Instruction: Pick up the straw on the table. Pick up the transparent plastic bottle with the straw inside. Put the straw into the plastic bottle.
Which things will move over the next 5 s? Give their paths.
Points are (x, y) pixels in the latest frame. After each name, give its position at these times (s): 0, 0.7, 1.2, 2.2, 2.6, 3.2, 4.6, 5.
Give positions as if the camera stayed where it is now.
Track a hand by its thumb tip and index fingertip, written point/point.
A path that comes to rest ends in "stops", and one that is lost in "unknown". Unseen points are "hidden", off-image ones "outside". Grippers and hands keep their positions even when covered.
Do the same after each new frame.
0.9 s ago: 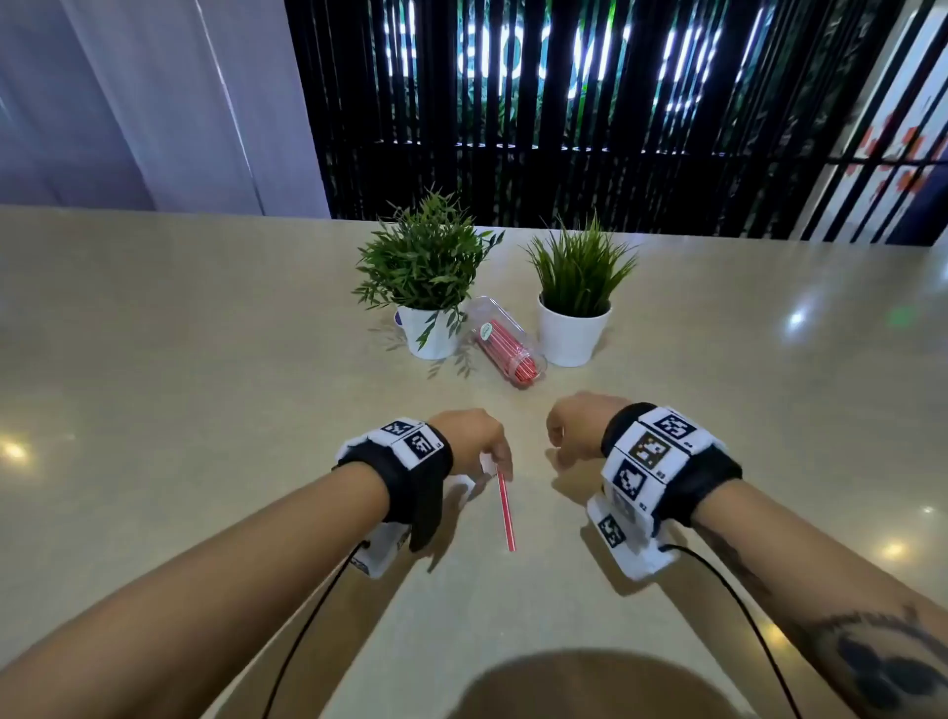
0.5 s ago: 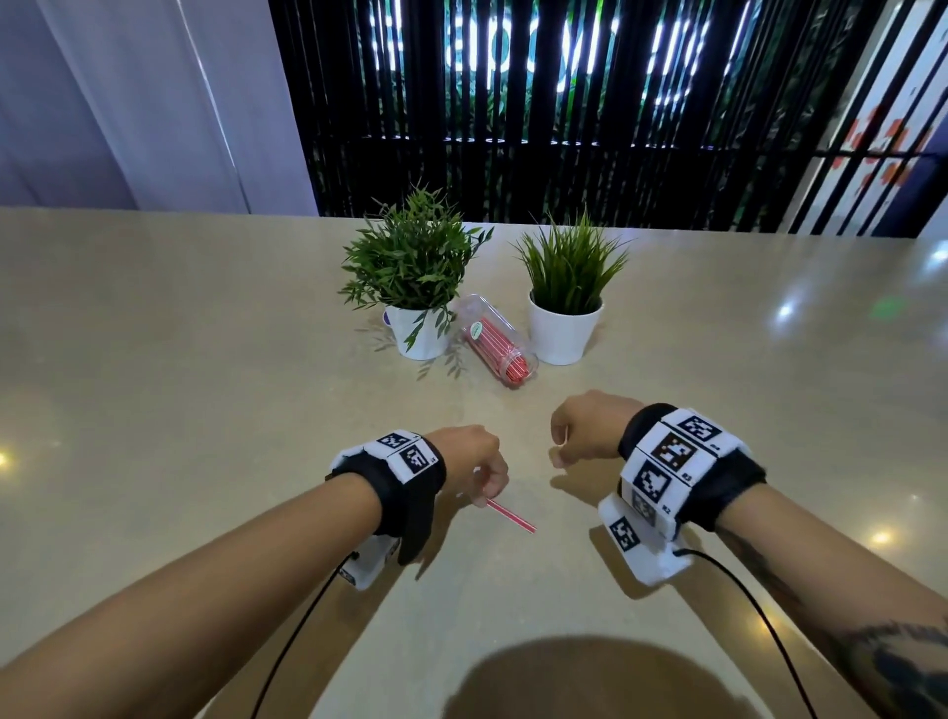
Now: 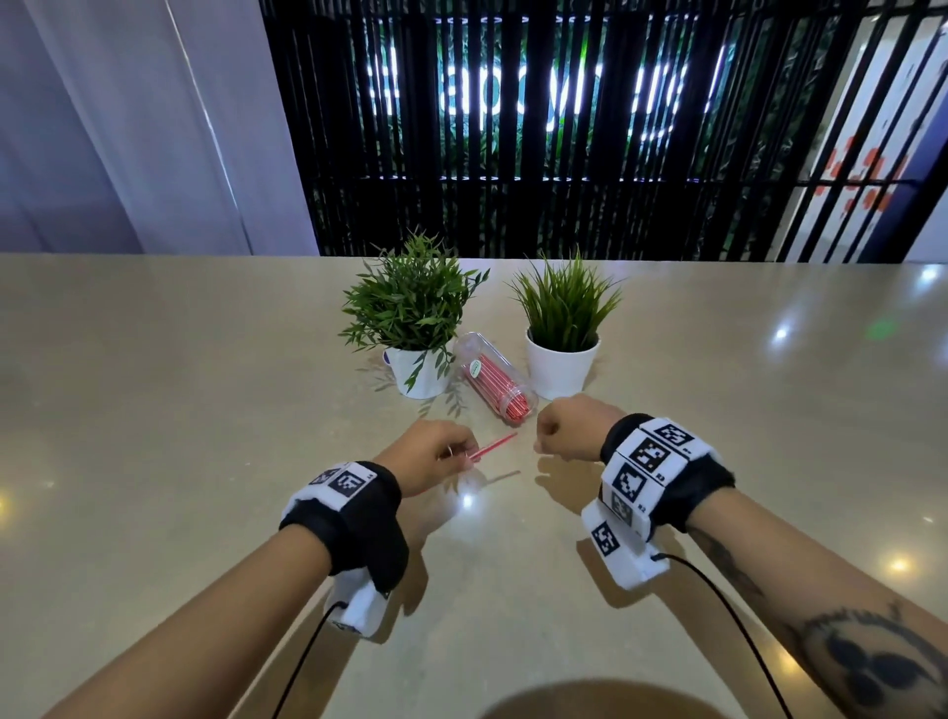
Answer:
red striped straw: (478, 454) (436, 411) (441, 395) (457, 378) (486, 370) (477, 351) (530, 230) hidden
transparent plastic bottle of red straws: (493, 381) (483, 368) (486, 365) (518, 370) (515, 364) (524, 365) (555, 327) (562, 308)
left hand: (469, 458)/(472, 459) (441, 400)/(442, 405) (449, 383)/(451, 388) (460, 367)/(464, 371) (497, 356)/(506, 358) (488, 332)/(498, 339) (548, 202)/(545, 214) (532, 200)/(523, 191)
right hand: (533, 441)/(542, 449) (480, 417)/(523, 359) (479, 405)/(513, 379) (502, 333)/(527, 307) (510, 302)/(529, 291) (515, 358)/(525, 316) (515, 315)/(556, 278) (528, 292)/(553, 259)

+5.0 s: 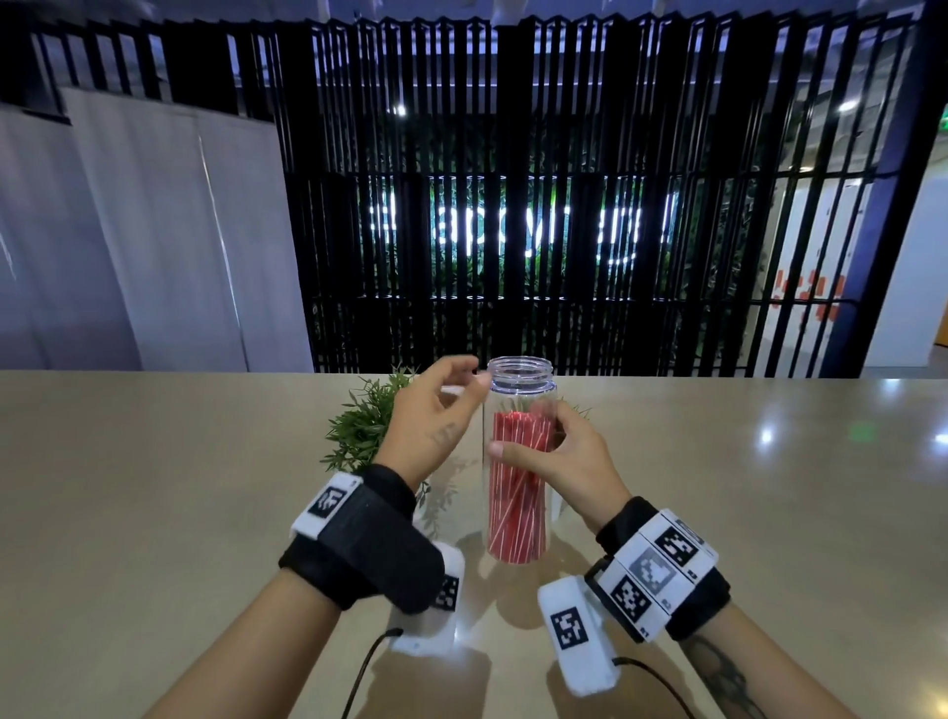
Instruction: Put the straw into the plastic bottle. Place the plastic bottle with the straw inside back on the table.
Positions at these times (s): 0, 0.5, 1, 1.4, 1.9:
transparent plastic bottle of red straws: (520, 461) (497, 477) (483, 492) (475, 497) (476, 497)
left hand: (491, 371)/(485, 358) (502, 467)/(497, 427) (485, 486)/(481, 455) (464, 501)/(469, 468) (455, 491)/(465, 470)
right hand: (490, 446)/(514, 411) (497, 465)/(486, 433) (496, 484)/(493, 448) (489, 496)/(479, 471) (490, 504)/(483, 473)

